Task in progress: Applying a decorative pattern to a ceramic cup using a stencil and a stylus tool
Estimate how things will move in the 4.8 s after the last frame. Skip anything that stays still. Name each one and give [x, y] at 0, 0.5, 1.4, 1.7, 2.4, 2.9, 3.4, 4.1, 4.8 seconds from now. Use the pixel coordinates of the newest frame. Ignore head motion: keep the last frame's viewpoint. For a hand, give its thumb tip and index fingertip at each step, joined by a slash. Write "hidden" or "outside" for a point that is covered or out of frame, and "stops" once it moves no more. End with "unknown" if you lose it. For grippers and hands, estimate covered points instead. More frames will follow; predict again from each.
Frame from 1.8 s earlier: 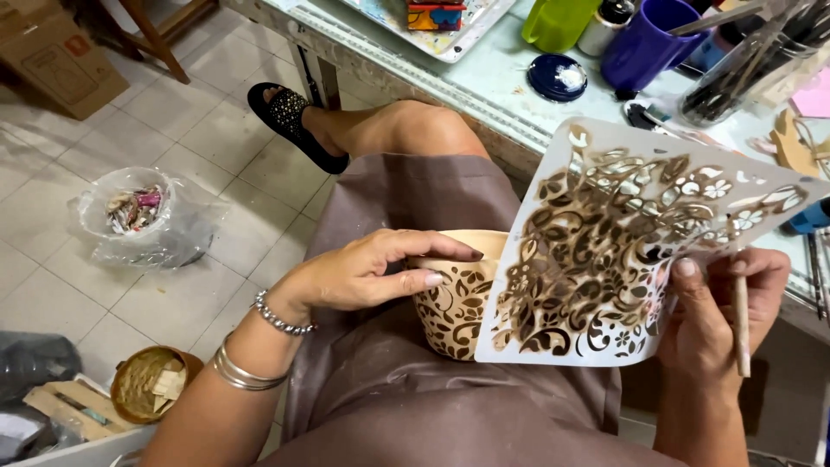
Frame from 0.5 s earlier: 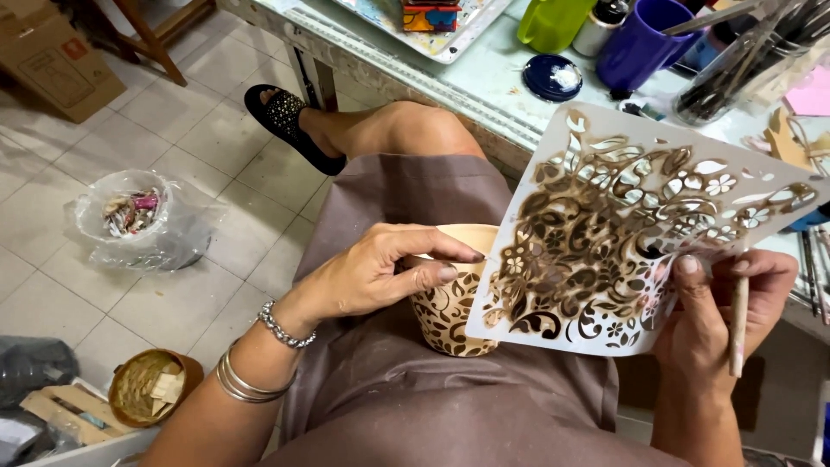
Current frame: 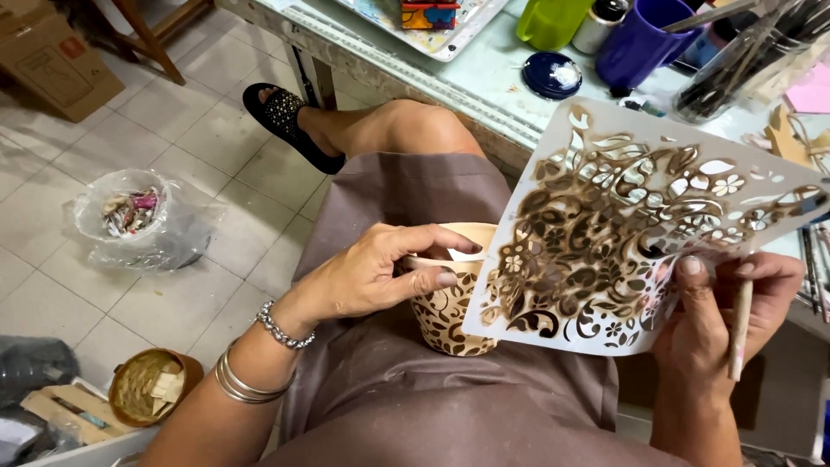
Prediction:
beige ceramic cup with brown floral pattern: [456, 292] [456, 291] [456, 291] [448, 291] [439, 295] [443, 290] [452, 287] [455, 284] [461, 286]
white floral stencil sheet: [620, 233] [616, 235] [613, 253] [597, 261] [577, 262] [586, 252] [602, 249] [595, 252] [594, 250]
wooden-handled stencil brush: [742, 314] [737, 313] [744, 316] [724, 310] [698, 302] [707, 297] [720, 301] [709, 297] [705, 293]
left hand: [449, 276]/[470, 249] [450, 273]/[471, 255] [456, 270]/[468, 266] [452, 266]/[465, 261] [456, 270]/[460, 256] [464, 290]/[457, 272] [456, 282]/[468, 266] [476, 310]/[475, 258] [486, 304]/[505, 271]
right hand: [691, 263]/[742, 274] [687, 264]/[738, 276] [684, 268]/[738, 276] [664, 271]/[714, 272] [642, 271]/[688, 270] [651, 268]/[699, 269] [664, 265]/[712, 270] [658, 264]/[702, 267] [652, 261]/[700, 263]

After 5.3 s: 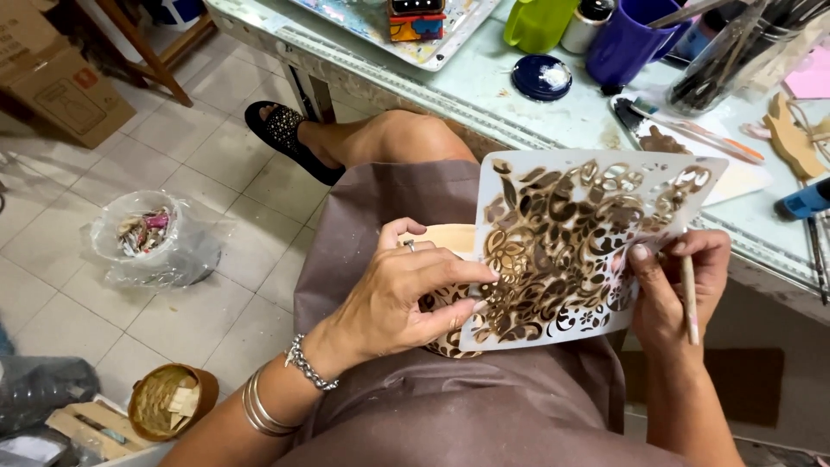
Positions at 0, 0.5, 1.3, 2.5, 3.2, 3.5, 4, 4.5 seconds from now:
white floral stencil sheet: [577, 246] [555, 242] [549, 241] [512, 233] [531, 231] [530, 233] stops
wooden-handled stencil brush: [687, 278] [661, 260] [642, 253] [560, 337] [562, 339] [557, 348] [554, 351] [547, 354]
right hand: [636, 250]/[681, 252] [616, 236]/[655, 237] [600, 231]/[634, 230] [513, 313]/[519, 305] [512, 313]/[519, 308] [506, 319]/[514, 311] [502, 319]/[510, 318] [505, 315]/[518, 328]

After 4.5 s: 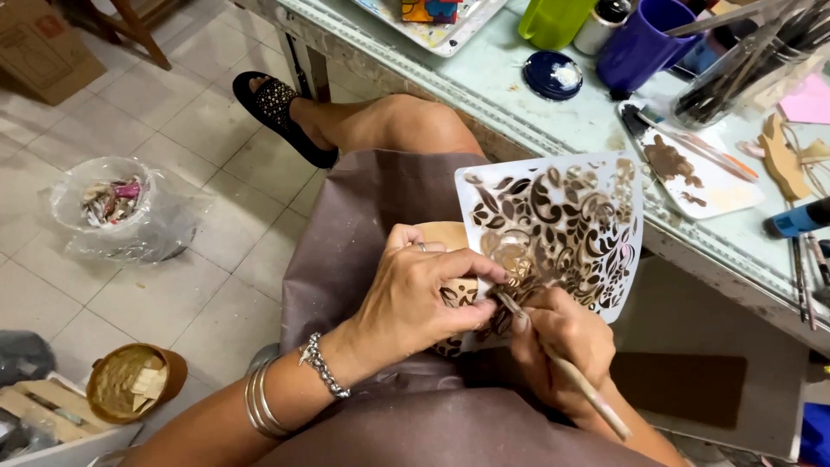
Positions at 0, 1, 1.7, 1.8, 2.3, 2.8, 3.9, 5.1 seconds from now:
beige ceramic cup with brown floral pattern: [456, 288] [469, 292] [471, 287] [467, 288] [453, 263] [467, 256] [464, 282] [477, 287]
white floral stencil sheet: [549, 241] [594, 254] [756, 257] [756, 272] [709, 238] [629, 240] [596, 255] [573, 256]
wooden-handled stencil brush: [562, 362] [732, 276] hidden hidden hidden [748, 285] [739, 280] [710, 266]
left hand: [488, 300]/[499, 279] [503, 336]/[502, 264] [446, 282]/[460, 284] [444, 277]/[455, 282] [410, 215]/[432, 231] [424, 215]/[441, 235] [454, 244]/[444, 204] [474, 286]/[488, 280]
right hand: [518, 320]/[531, 334] [679, 252]/[722, 261] [764, 260]/[768, 252] [769, 266]/[766, 267] [742, 247]/[750, 225] [703, 253]/[744, 267] [691, 259]/[737, 270] [662, 250]/[703, 250]

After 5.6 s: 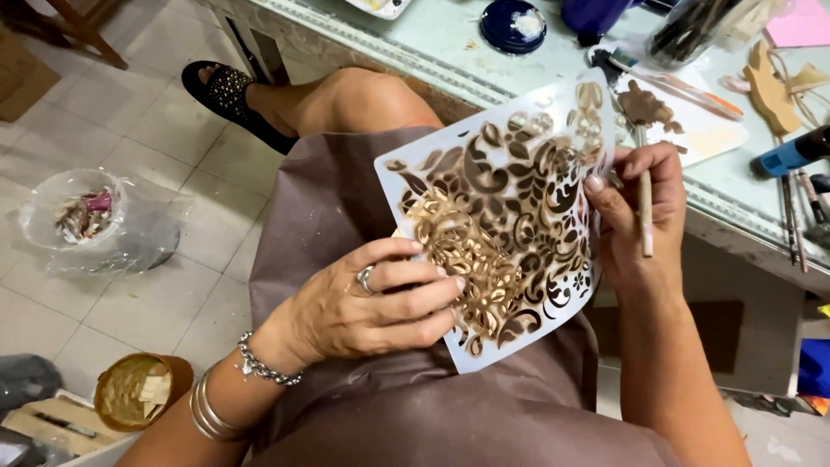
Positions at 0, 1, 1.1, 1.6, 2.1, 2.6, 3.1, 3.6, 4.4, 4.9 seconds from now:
white floral stencil sheet: [499, 223] [480, 216] [479, 215] [478, 211] [479, 214] [477, 215] [476, 218] [477, 218] stops
wooden-handled stencil brush: [645, 191] [623, 177] [622, 175] [611, 179] [613, 181] [607, 179] [599, 182] [603, 181] stops
left hand: [437, 313]/[451, 317] [448, 357]/[478, 328] [446, 369]/[482, 324] [447, 357]/[490, 320] [449, 324]/[486, 318] [454, 318]/[487, 318] [456, 319]/[485, 320] [468, 320]/[479, 326] [462, 321]/[489, 323] [465, 323]/[495, 324]
right hand: [590, 185]/[633, 177] [572, 167]/[610, 163] [571, 167]/[608, 163] [563, 169]/[597, 169] [565, 172]/[598, 169] [560, 173]/[594, 170] [555, 180]/[586, 173] [558, 180]/[590, 173] [564, 173]/[596, 168] [566, 169]/[596, 165]

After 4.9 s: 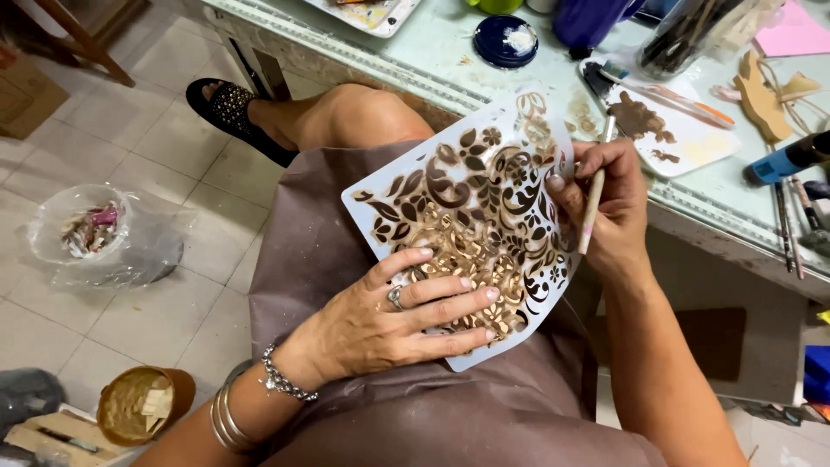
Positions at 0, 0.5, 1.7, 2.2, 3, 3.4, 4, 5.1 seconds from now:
white floral stencil sheet: [472, 223] [471, 226] [449, 248] [448, 247] [459, 241] [449, 234] [450, 228] [444, 238]
wooden-handled stencil brush: [595, 185] [588, 181] [584, 351] [586, 347] [735, 103] [698, 57] [676, 59] [591, 344]
left hand: [458, 332]/[488, 334] [458, 332]/[493, 333] [461, 325]/[498, 326] [462, 326]/[496, 321] [471, 332]/[503, 323] [479, 334]/[500, 321] [474, 324]/[499, 312] [463, 327]/[484, 324]
right hand: [556, 180]/[585, 176] [551, 182]/[576, 175] [541, 340]/[553, 354] [545, 338]/[550, 349] [712, 100]/[710, 104] [675, 57]/[676, 64] [660, 61]/[668, 64] [546, 325]/[557, 317]

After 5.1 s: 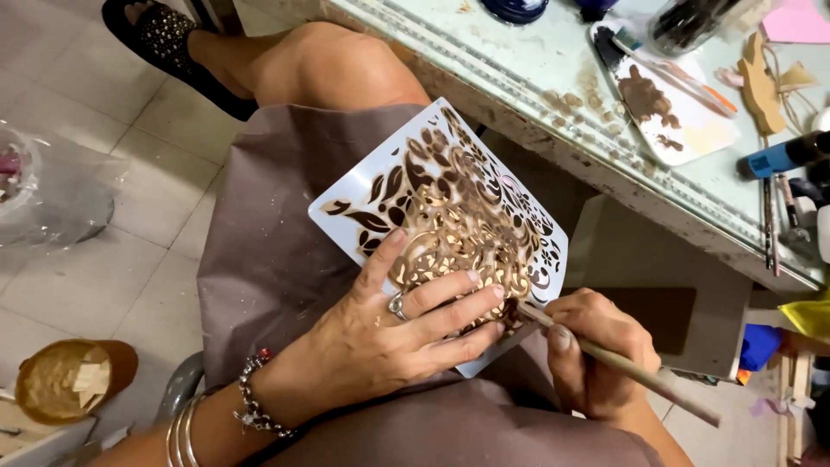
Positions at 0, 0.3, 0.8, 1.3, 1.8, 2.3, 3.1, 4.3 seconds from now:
wooden-handled stencil brush: [612, 359] [605, 362] [599, 369] [595, 379] [587, 388] [587, 384] [582, 381] [605, 334]
right hand: [562, 335]/[572, 326] [554, 335]/[564, 328] [547, 337]/[558, 334] [542, 341]/[548, 344] [539, 344]/[540, 347] [536, 341]/[540, 344] [530, 339]/[531, 339] [548, 314]/[559, 316]

